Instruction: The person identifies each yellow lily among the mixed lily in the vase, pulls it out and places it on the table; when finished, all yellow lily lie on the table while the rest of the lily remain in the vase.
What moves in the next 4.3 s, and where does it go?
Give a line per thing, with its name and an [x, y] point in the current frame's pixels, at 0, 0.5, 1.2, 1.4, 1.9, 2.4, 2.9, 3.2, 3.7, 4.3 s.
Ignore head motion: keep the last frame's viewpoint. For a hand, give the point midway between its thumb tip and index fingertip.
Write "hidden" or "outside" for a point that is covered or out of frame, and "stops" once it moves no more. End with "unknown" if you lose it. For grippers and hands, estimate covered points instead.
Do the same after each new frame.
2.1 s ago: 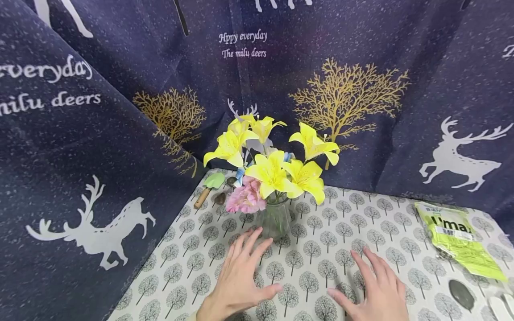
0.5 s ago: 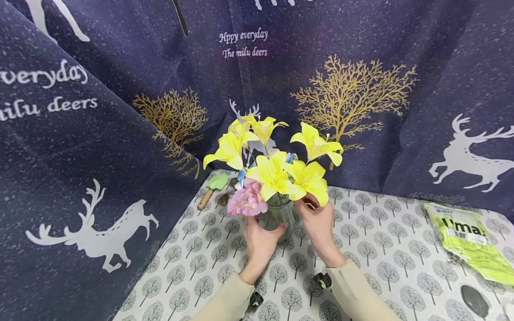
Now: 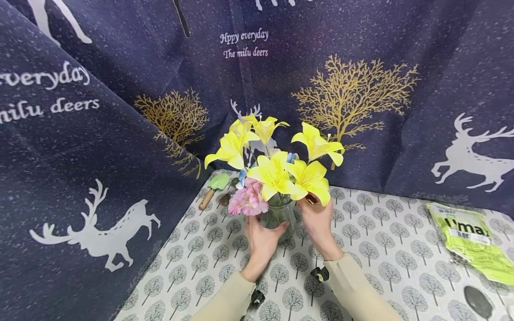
yellow lily: [310, 180] [318, 175] [333, 167] [337, 165] [362, 165] [425, 164] [468, 171] [450, 176] [417, 194] [409, 205]
right hand: [299, 188] [302, 184] [310, 180] [313, 179] [336, 178] [387, 178] [436, 188] [434, 195] [412, 212] [406, 225]

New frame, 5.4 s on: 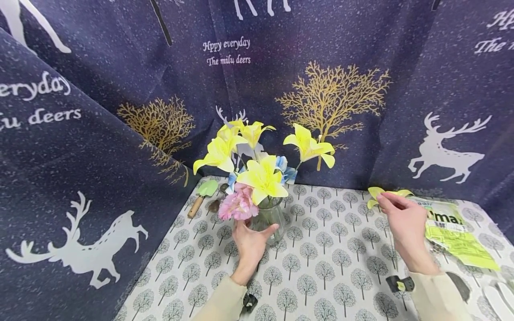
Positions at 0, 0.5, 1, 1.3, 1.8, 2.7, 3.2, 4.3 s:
yellow lily: [309, 146] [309, 146] [309, 146] [310, 145] [311, 145] [344, 128] [385, 119] [476, 109]
right hand: [378, 194] [325, 182] [294, 175] [289, 176] [288, 176] [313, 162] [336, 152] [412, 153]

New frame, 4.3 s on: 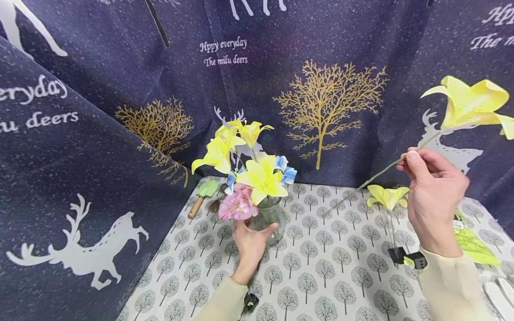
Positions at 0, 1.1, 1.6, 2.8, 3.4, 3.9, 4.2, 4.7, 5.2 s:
yellow lily: [470, 105] [361, 170] [353, 184] stops
right hand: [409, 151] [361, 202] [357, 212] [360, 206] [313, 198] [270, 201] [265, 194] [260, 187] [261, 191]

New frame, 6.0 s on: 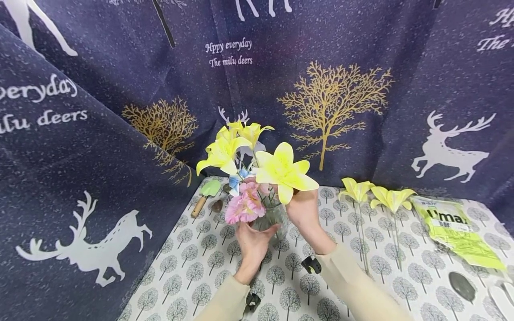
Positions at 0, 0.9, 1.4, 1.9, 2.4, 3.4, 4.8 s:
yellow lily: [285, 172] [359, 156] [373, 151] [349, 165] [331, 178] [325, 188] [310, 193]
right hand: [278, 179] [324, 169] [346, 174] [342, 187] [331, 199] [327, 209] [290, 174]

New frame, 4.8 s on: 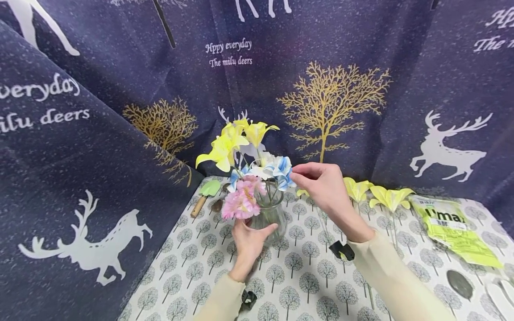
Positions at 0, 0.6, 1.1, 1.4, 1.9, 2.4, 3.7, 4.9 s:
yellow lily: [257, 134] [257, 134] [280, 133] [279, 132] [278, 132] [283, 123] [319, 97] [353, 96]
right hand: [290, 173] [278, 161] [281, 153] [276, 156] [275, 156] [279, 147] [300, 127] [323, 125]

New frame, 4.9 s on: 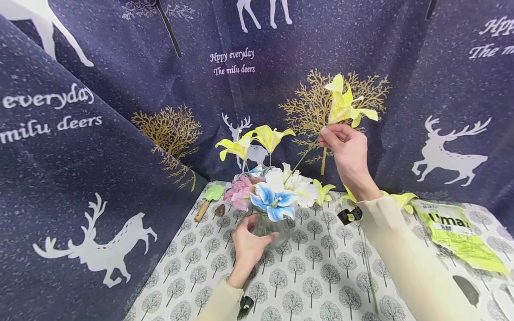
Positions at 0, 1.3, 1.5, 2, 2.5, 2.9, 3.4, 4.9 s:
yellow lily: [347, 103] [439, 96] [475, 95] outside [371, 133] [323, 161] [301, 174] hidden
right hand: [323, 129] [388, 118] [413, 116] [465, 119] [362, 162] [322, 184] [303, 202] [312, 205]

